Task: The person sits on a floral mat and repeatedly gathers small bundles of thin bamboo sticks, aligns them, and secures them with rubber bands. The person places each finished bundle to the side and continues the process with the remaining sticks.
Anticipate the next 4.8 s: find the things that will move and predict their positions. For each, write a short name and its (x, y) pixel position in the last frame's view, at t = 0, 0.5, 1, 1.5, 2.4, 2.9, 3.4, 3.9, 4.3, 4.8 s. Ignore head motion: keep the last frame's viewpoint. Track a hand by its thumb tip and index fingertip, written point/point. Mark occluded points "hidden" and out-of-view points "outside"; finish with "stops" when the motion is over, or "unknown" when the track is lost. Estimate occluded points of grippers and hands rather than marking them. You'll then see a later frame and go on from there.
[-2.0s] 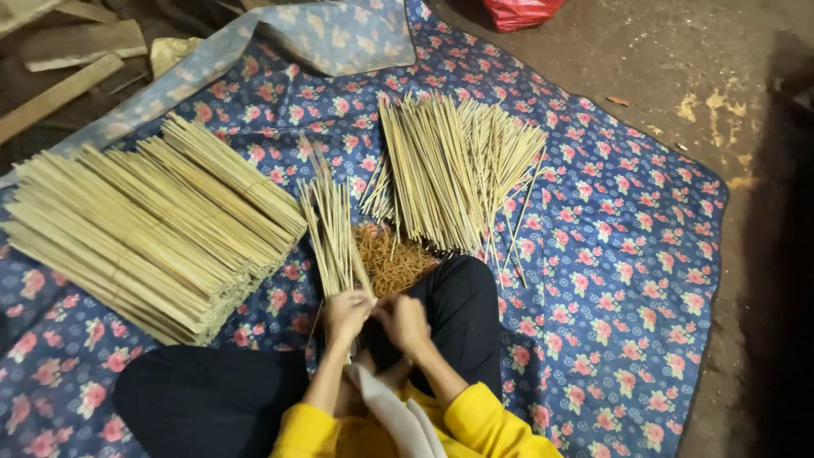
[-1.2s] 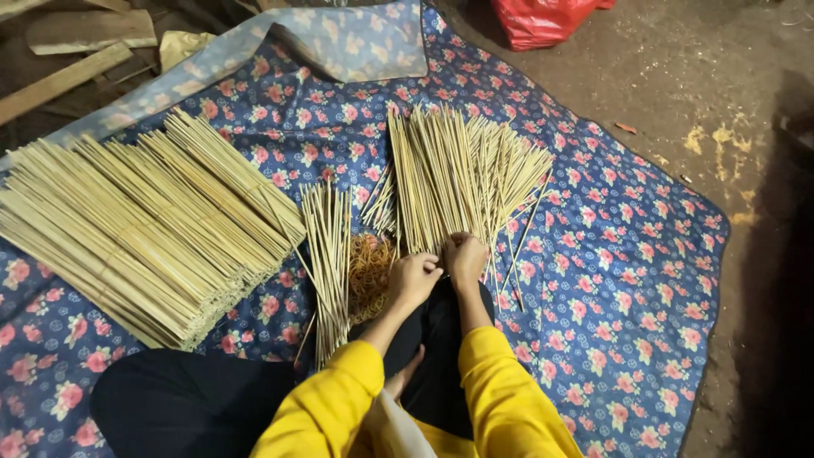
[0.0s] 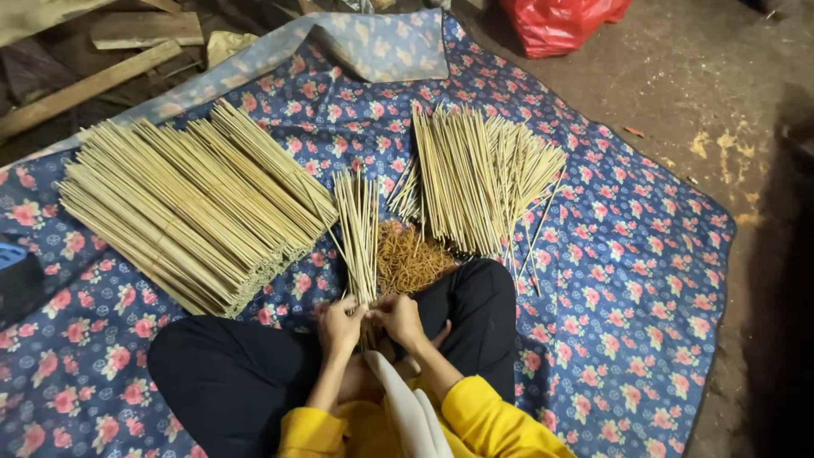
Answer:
left hand: (366, 308)/(356, 304) (438, 262)/(437, 251) (466, 255)/(469, 246) (465, 258)/(467, 252) (465, 251)/(463, 243) (447, 266)/(446, 253) (380, 303)/(368, 291) (453, 234)/(454, 229) (452, 235)/(448, 226) (454, 293)/(448, 278)
right hand: (368, 317)/(373, 311) (478, 248)/(481, 243) (480, 246)/(482, 249) (478, 251)/(481, 251) (475, 244)/(477, 243) (452, 279)/(453, 275) (398, 311)/(398, 304) (463, 254)/(468, 253) (471, 245)/(472, 243) (455, 284)/(456, 275)

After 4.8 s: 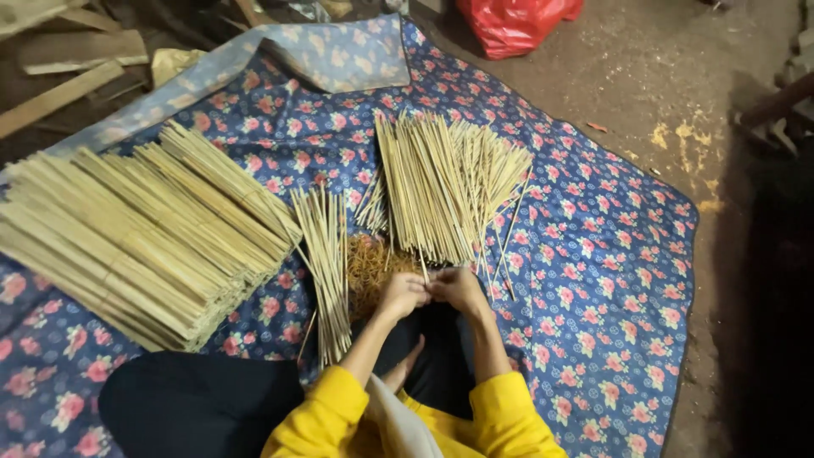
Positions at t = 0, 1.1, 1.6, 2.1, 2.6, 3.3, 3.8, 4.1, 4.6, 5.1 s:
left hand: (431, 298)/(424, 283) (430, 273)/(425, 263) (428, 245)/(431, 240) (431, 247)/(435, 247) (399, 304)/(395, 290) (408, 285)/(401, 271) (446, 255)/(447, 251) (448, 251)/(450, 247) (451, 248)/(451, 243) (413, 284)/(407, 272)
right hand: (429, 290)/(431, 281) (443, 254)/(448, 247) (441, 245)/(441, 244) (442, 247)/(444, 247) (402, 314)/(402, 305) (434, 264)/(435, 259) (458, 250)/(460, 244) (458, 248)/(462, 242) (459, 245)/(460, 243) (413, 296)/(417, 285)

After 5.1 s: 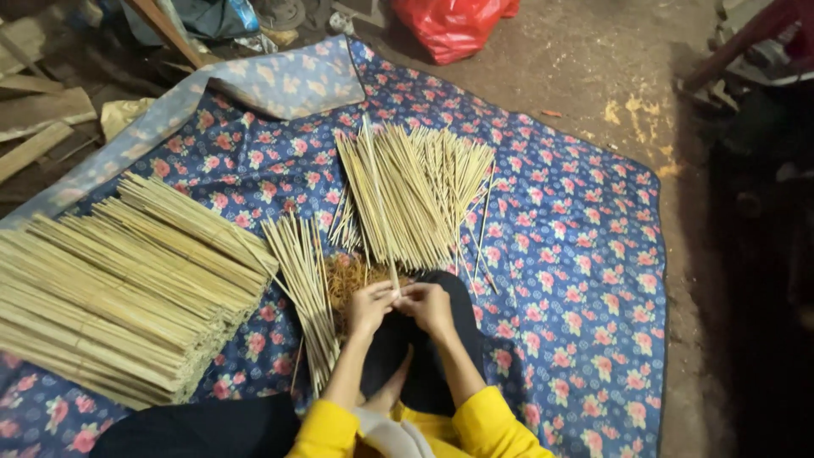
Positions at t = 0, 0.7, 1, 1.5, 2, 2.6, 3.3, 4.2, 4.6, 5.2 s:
left hand: (396, 295)/(389, 284) (344, 350)/(333, 338) (394, 286)/(392, 274) (415, 265)/(417, 259) (413, 269)/(408, 262) (333, 371)/(326, 359) (415, 279)/(412, 269) (287, 330)/(301, 345) (291, 335)/(300, 341) (318, 325)/(308, 340)
right hand: (397, 306)/(399, 295) (350, 355)/(354, 341) (426, 265)/(423, 257) (422, 257)/(425, 253) (415, 279)/(416, 277) (336, 384)/(333, 371) (416, 268)/(422, 264) (298, 347)/(320, 326) (299, 342)/(327, 330) (314, 332)/(330, 327)

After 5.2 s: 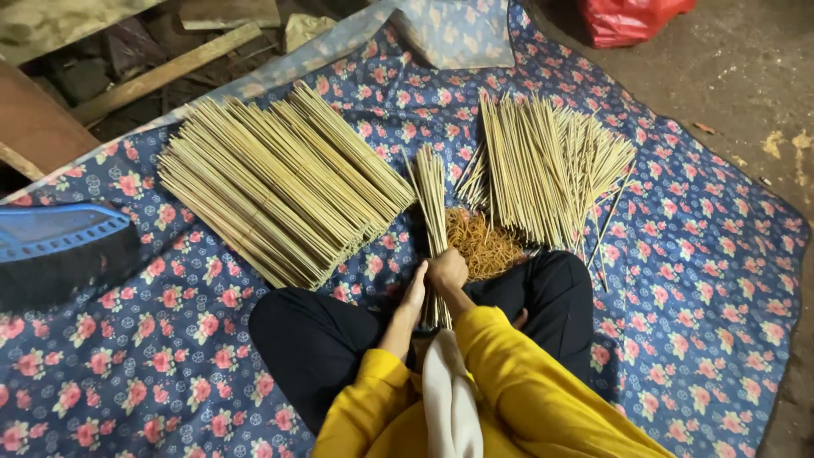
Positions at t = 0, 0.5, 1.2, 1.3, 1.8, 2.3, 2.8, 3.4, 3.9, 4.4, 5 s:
bundle of thin bamboo sticks: (436, 234) (485, 180) (413, 228) (416, 239) (372, 267) (388, 296) (384, 313) (384, 315) (377, 323) (374, 334) (382, 335)
orange rubber band: hidden hidden hidden hidden hidden hidden hidden hidden hidden (482, 242) (510, 256)
left hand: (437, 256)/(415, 269) (461, 275)/(436, 253) (452, 239)/(437, 235) (453, 246)/(431, 235) (415, 243)/(389, 240) (448, 295)/(433, 239) (413, 294)/(407, 283) (411, 300)/(407, 285) (405, 303)/(403, 284) (401, 314)/(395, 294) (412, 320)/(406, 299)
right hand: (429, 262)/(442, 263) (438, 234)/(448, 219) (407, 272)/(412, 256) (403, 278)/(407, 261) (402, 287)/(401, 265) (433, 260)/(433, 256) (492, 223)/(487, 221) (528, 222)/(516, 214) (481, 247)/(481, 246) (477, 244)/(481, 244) (509, 256)/(509, 230)

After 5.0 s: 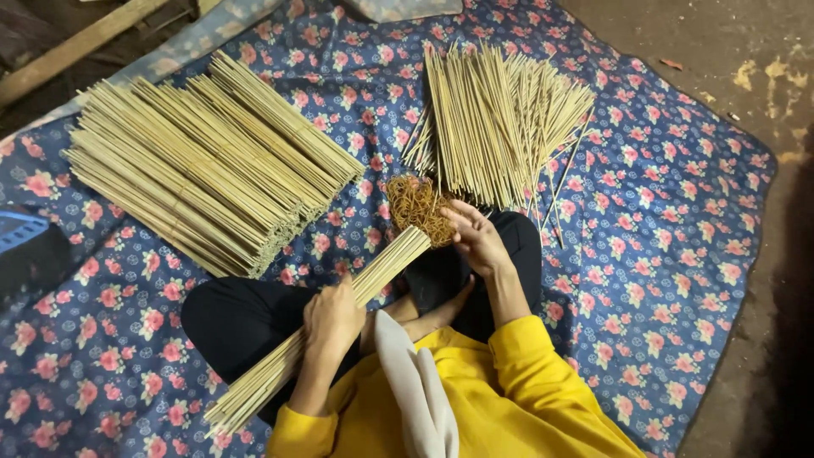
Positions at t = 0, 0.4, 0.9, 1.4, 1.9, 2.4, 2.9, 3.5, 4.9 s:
bundle of thin bamboo sticks: (323, 323) (331, 322) (332, 323) (353, 316) (374, 261) (400, 305) (335, 321) (352, 243) (397, 189)
orange rubber band: (455, 229) (429, 249) (430, 247) (412, 258) (408, 284) (406, 306) (437, 321) hidden (418, 236)
left hand: (354, 305)/(351, 283) (361, 308)/(359, 291) (363, 311)/(358, 297) (373, 304)/(363, 293) (384, 283)/(365, 243) (410, 313)/(409, 270) (398, 310)/(414, 292) (413, 257)/(430, 232) (402, 186)/(404, 181)
right hand: (454, 230)/(453, 202) (434, 269)/(423, 223) (448, 274)/(427, 197) (414, 281)/(409, 233) (509, 307)/(489, 329) (504, 242)/(488, 206) (458, 298)/(438, 271) (410, 286)/(427, 266) (412, 284)/(414, 275)

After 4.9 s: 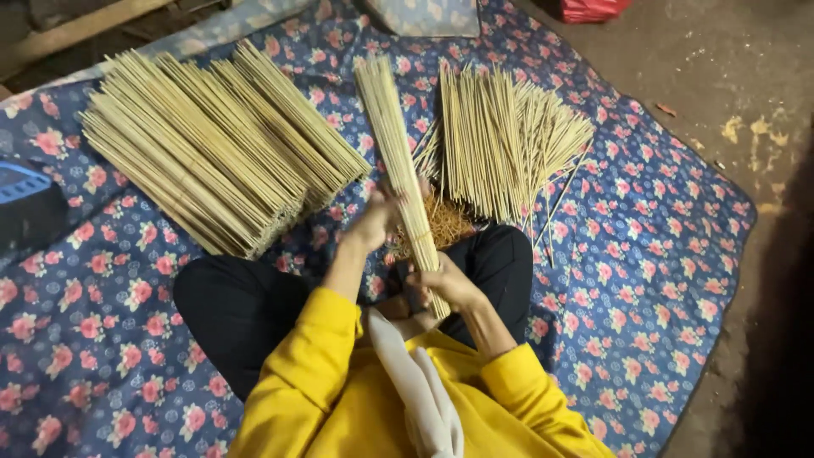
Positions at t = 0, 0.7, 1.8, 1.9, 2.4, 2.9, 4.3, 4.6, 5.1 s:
bundle of thin bamboo sticks: (404, 188) (413, 206) (396, 221) (392, 228) (405, 222) (402, 219) (297, 104) (314, 107) (314, 107)
orange rubber band: (420, 237) hidden (403, 235) (398, 239) (403, 234) (408, 229) hidden hidden hidden
left hand: (411, 185)/(411, 182) (451, 232)/(436, 219) (405, 175)/(401, 182) (397, 166)/(391, 174) (431, 212)/(424, 210) (416, 182)/(416, 190) (359, 143)/(323, 134) (426, 176)/(421, 167) (459, 200)/(461, 193)
right hand: (410, 283)/(412, 275) (414, 283)/(420, 277) (409, 304)/(413, 295) (410, 308)/(415, 298) (411, 303)/(411, 290) (417, 301)/(414, 291) (342, 174)/(341, 156) (437, 187)/(433, 180) (486, 191)/(486, 186)

